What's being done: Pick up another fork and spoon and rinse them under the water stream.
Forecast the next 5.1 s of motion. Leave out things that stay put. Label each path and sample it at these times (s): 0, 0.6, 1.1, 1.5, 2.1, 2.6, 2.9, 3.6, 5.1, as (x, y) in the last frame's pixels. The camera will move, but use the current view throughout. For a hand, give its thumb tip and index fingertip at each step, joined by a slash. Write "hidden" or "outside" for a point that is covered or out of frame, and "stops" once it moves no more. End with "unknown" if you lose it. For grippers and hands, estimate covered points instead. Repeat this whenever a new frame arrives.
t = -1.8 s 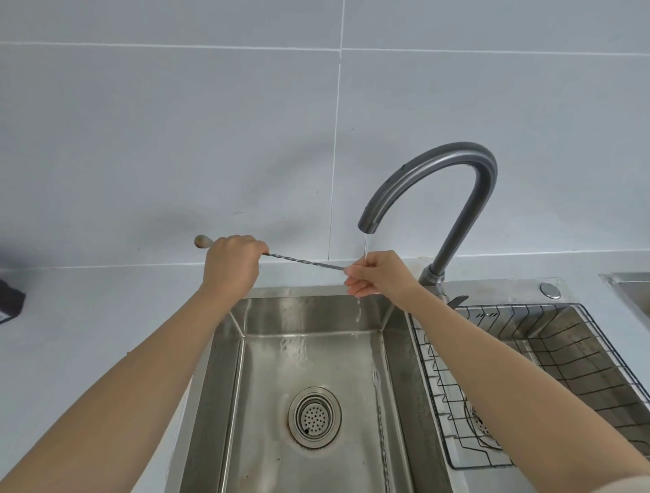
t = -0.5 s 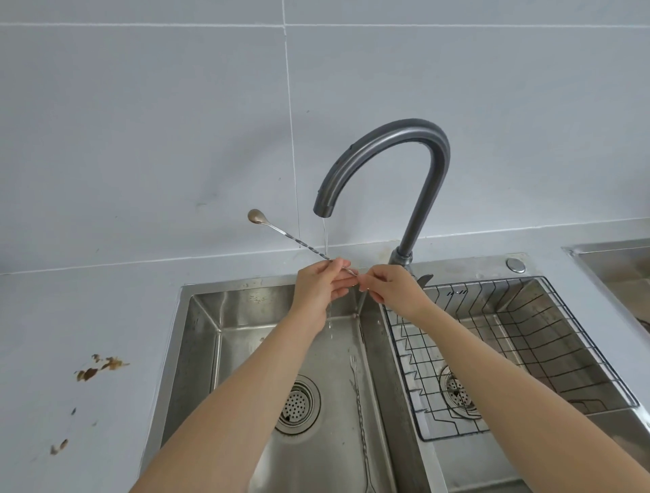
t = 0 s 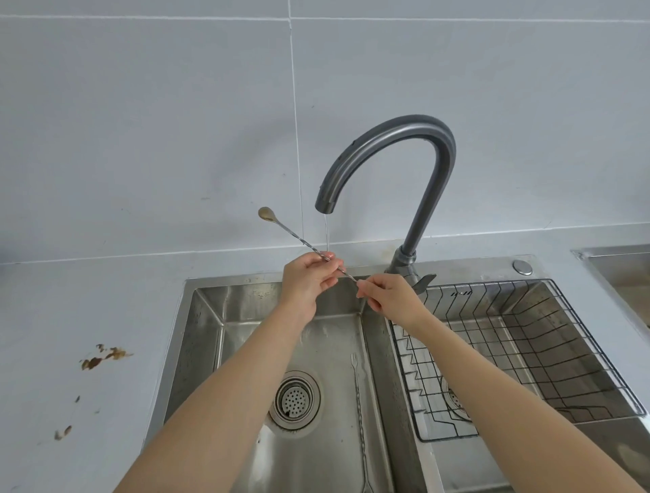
twisted metal bar spoon with fork end: (327, 258) (335, 257) (340, 269) (347, 278) (340, 284) (349, 294) (349, 306) (352, 316) (353, 327)
left hand: (339, 262)/(338, 257) (334, 249)/(345, 256) (329, 247)/(342, 257) (348, 263)/(344, 259) (327, 246)/(333, 252) (340, 255)/(340, 254) (333, 248)/(339, 265) (336, 243)/(339, 259) (334, 250)/(341, 251)
right hand: (359, 280)/(360, 299) (361, 282)/(362, 301) (362, 298)/(363, 315) (352, 288)/(346, 295) (342, 298)/(342, 302) (353, 314)/(347, 321) (352, 327)/(346, 333) (355, 339)/(348, 343) (356, 347)/(346, 355)

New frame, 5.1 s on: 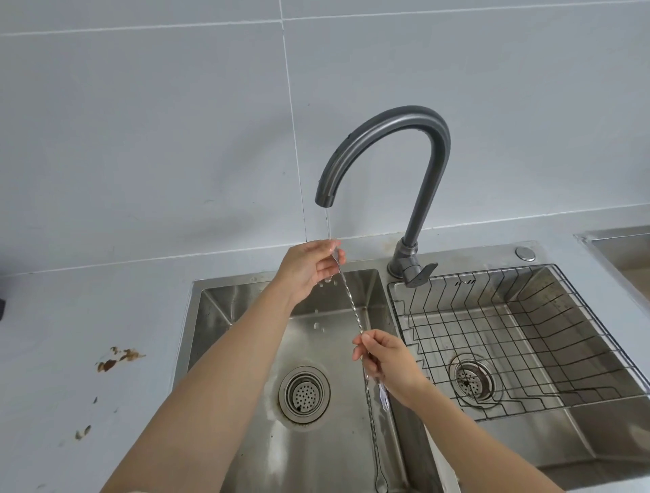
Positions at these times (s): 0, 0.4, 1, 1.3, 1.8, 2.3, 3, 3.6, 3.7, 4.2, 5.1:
twisted metal bar spoon with fork end: (357, 318) (358, 318) (359, 318) (358, 315) (359, 314) (357, 316) (356, 296) (355, 279) (353, 275) (341, 262) (318, 236)
left hand: (336, 244)/(343, 244) (329, 239)/(337, 247) (329, 241)/(336, 252) (338, 251)/(334, 246) (336, 246)/(336, 245) (323, 229)/(332, 238) (330, 228)/(338, 237) (344, 246)/(340, 242) (339, 235)/(344, 248) (338, 237)/(339, 246) (314, 221)/(323, 233)
right hand: (362, 337)/(353, 345) (364, 332)/(354, 340) (363, 329)/(354, 340) (362, 325)/(353, 335) (365, 327)/(356, 335) (361, 325)/(352, 334) (362, 306)/(353, 314) (361, 286)/(354, 296) (360, 282)/(352, 291) (351, 269)/(342, 280) (325, 244)/(323, 256)

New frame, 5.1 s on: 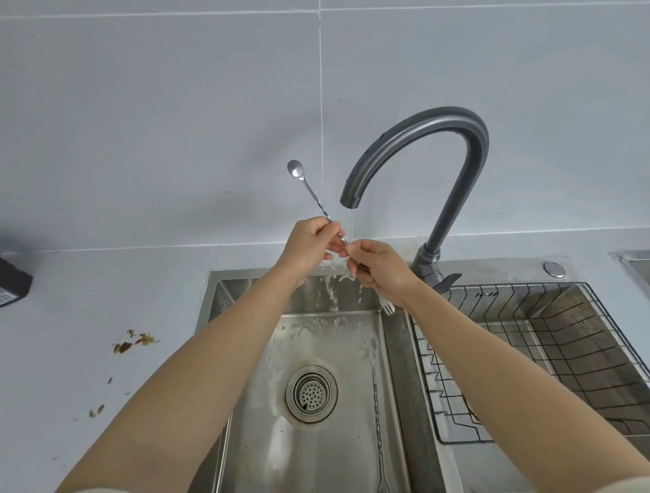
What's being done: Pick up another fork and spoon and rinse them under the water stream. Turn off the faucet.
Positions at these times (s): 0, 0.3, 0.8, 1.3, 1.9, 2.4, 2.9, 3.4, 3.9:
twisted metal bar spoon with fork end: (342, 239) (326, 227) (326, 234) (343, 296) (354, 416) stops
left hand: (336, 221)/(345, 235) (313, 205)/(324, 219) (310, 211)/(324, 221) (341, 282)/(338, 271) (354, 397)/(351, 399) (353, 402)/(348, 403) (331, 311)/(321, 293) (390, 146)/(391, 129) (387, 148)/(393, 135)
right hand: (346, 245)/(343, 258) (333, 237)/(332, 257) (363, 280)/(351, 281) (361, 360)/(360, 362) (377, 476)/(373, 473) (359, 467)/(360, 474) (366, 338)/(384, 330) (489, 248)/(461, 274) (499, 236)/(458, 259)

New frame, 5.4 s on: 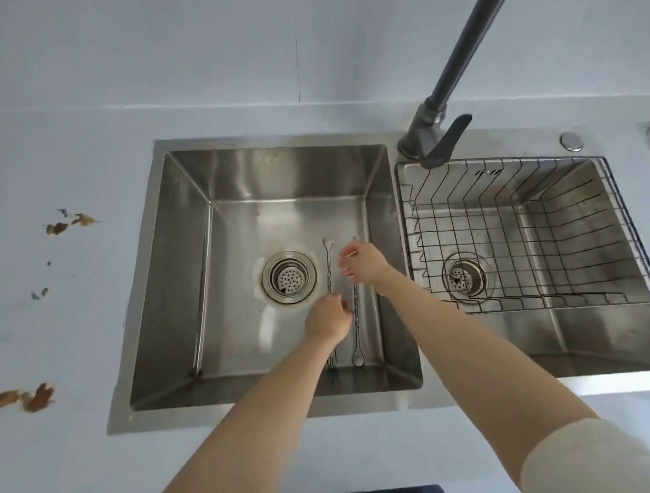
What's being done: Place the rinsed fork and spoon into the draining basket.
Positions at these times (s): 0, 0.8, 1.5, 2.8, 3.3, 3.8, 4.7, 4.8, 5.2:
twisted metal bar spoon with fork end: (356, 303) (355, 298) (363, 231) (521, 269) (501, 277) (494, 277) stops
left hand: (348, 308)/(347, 311) (348, 302)/(351, 302) (357, 241)/(353, 248) (505, 265)/(498, 268) (487, 277)/(481, 279) (490, 218)/(479, 204) (325, 312)/(322, 308) (321, 311)/(321, 306) (321, 304)/(324, 302)
right hand: (341, 261)/(340, 257) (360, 281)/(358, 281) (374, 223)/(374, 227) (524, 270)/(545, 278) (506, 271)/(532, 282) (513, 224)/(520, 239) (336, 277)/(337, 281) (331, 280)/(335, 283) (325, 279)/(327, 277)

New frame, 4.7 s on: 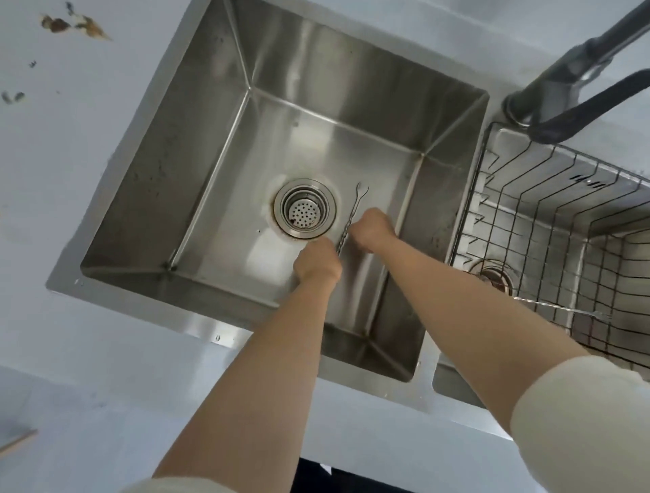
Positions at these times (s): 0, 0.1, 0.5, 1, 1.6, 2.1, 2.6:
twisted metal bar spoon with fork end: (340, 244) (341, 243) (343, 241) (343, 227) (505, 161) (613, 227) (542, 243)
left hand: (329, 261)/(327, 256) (325, 259)/(327, 254) (328, 251)/(332, 251) (329, 243)/(328, 239) (484, 154)/(474, 159) (603, 209)/(594, 205) (525, 224)/(525, 228)
right hand: (356, 230)/(357, 234) (349, 231)/(353, 235) (342, 227)/(345, 226) (347, 212)/(350, 218) (547, 166)/(557, 171) (634, 241)/(636, 239) (555, 256)/(566, 252)

